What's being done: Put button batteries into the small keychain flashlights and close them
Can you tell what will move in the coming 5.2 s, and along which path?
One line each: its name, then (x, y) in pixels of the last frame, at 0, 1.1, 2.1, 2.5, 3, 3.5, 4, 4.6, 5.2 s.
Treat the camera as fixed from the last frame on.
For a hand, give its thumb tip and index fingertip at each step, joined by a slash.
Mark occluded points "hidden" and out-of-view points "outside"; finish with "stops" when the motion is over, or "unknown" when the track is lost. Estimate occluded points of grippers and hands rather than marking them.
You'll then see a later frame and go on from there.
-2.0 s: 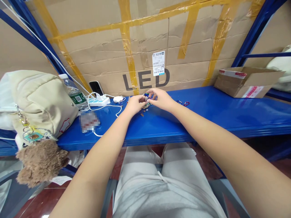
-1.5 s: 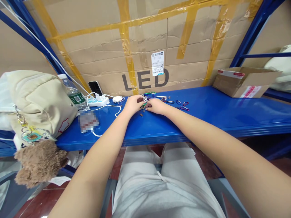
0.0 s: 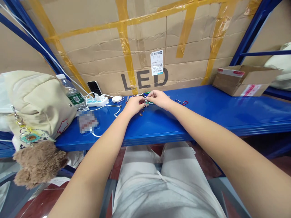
purple keychain flashlight: (145, 100) (144, 102) (179, 105) hidden hidden hidden hidden hidden hidden
red keychain flashlight: hidden hidden hidden hidden (147, 101) (150, 101) (148, 100) (146, 102) (150, 108)
small silver flashlight end cap: hidden hidden hidden hidden hidden hidden (156, 111) (156, 110) (154, 100)
left hand: (144, 105)/(146, 103) (142, 103)/(143, 102) (146, 104)/(146, 104) (147, 104)/(146, 104) (151, 103)/(154, 102) (152, 101)/(154, 101) (151, 101)/(153, 103) (151, 104)/(152, 102) (153, 106)/(154, 104)
right hand: (146, 98)/(148, 98) (144, 105)/(144, 105) (177, 105)/(178, 106) (170, 106)/(176, 108) (154, 98)/(158, 101) (153, 98)/(156, 101) (155, 96)/(156, 100) (157, 110)/(155, 111) (155, 98)/(154, 98)

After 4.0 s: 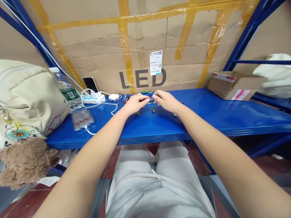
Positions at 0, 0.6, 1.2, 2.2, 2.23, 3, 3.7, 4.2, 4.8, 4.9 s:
red keychain flashlight: (146, 99) (144, 102) (148, 108) (148, 107) (148, 107) (146, 101) stops
small silver flashlight end cap: (154, 111) (153, 109) (152, 99) (149, 101) (149, 100) (151, 100) hidden hidden hidden hidden
left hand: (149, 100)/(151, 102) (149, 103)/(150, 102) (151, 106)/(151, 104) (151, 108)/(151, 107) (151, 108)/(151, 107) (150, 102)/(152, 100) stops
right hand: (153, 96)/(154, 100) (154, 110)/(153, 110) (153, 98)/(152, 98) (150, 101)/(148, 102) (150, 101)/(148, 101) (151, 100)/(153, 102) (153, 101)/(152, 101) (152, 98)/(152, 100) (152, 99)/(151, 102) (153, 100)/(152, 103)

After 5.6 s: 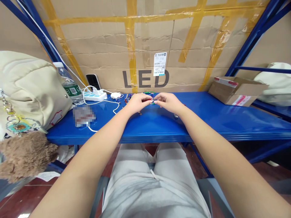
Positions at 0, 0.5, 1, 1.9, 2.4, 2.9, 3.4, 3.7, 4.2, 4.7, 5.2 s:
right hand: (154, 102)/(154, 101) (155, 101)/(154, 103) (155, 103)/(156, 106) (155, 101)/(154, 101) (155, 103)/(157, 104) (155, 100)/(158, 106) (156, 101)/(155, 100) (157, 100)/(156, 100) (156, 102)/(157, 104) stops

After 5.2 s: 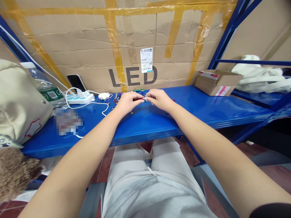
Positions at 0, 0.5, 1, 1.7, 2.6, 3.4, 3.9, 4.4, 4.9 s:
left hand: (144, 101)/(145, 99) (144, 99)/(145, 98) (145, 100)/(145, 98) (144, 101)/(146, 99) (141, 98)/(141, 98) (142, 96)/(139, 100) (143, 96)/(140, 101) (143, 95)/(140, 100) (146, 98)/(144, 88)
right hand: (145, 98)/(147, 101) (143, 97)/(147, 100) (147, 98)/(145, 98) (146, 99)/(146, 101) (168, 101)/(174, 101) (145, 100)/(148, 101) (144, 100)/(146, 98) (146, 99)/(146, 99) (146, 98)/(147, 99)

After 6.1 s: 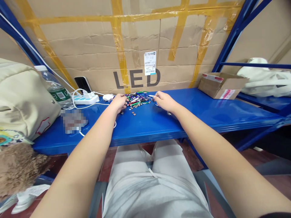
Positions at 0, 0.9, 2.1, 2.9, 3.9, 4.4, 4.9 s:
black keychain flashlight: hidden (121, 112) (133, 100) (142, 103) (138, 101) (131, 96) (130, 97)
left hand: (127, 97)/(129, 96) (126, 109)/(126, 108) (137, 104)/(137, 95) (143, 108)/(143, 106) (140, 105)/(141, 103) (132, 100)/(134, 97) (133, 99)/(133, 97)
right hand: (153, 97)/(155, 100) (138, 118)/(131, 115) (150, 106)/(148, 106) (147, 104)/(147, 102) (145, 103)/(145, 100) (134, 107)/(134, 110) (134, 109)/(132, 110)

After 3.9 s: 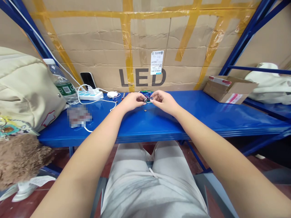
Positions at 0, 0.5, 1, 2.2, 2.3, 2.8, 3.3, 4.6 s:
black keychain flashlight: (144, 100) (136, 95) (135, 95) (137, 96) (137, 97) (139, 98) (140, 97) (137, 97)
left hand: (145, 104)/(146, 102) (137, 99)/(139, 96) (138, 98)/(138, 95) (140, 100)/(140, 98) (140, 101)/(140, 98) (141, 102)/(142, 100) (142, 102)/(142, 100) (141, 101)/(141, 98)
right hand: (151, 102)/(150, 99) (138, 106)/(138, 109) (138, 107)/(136, 108) (140, 109)/(143, 110) (141, 105)/(145, 107) (143, 97)/(145, 99) (144, 94)/(145, 97) (146, 112)/(146, 111)

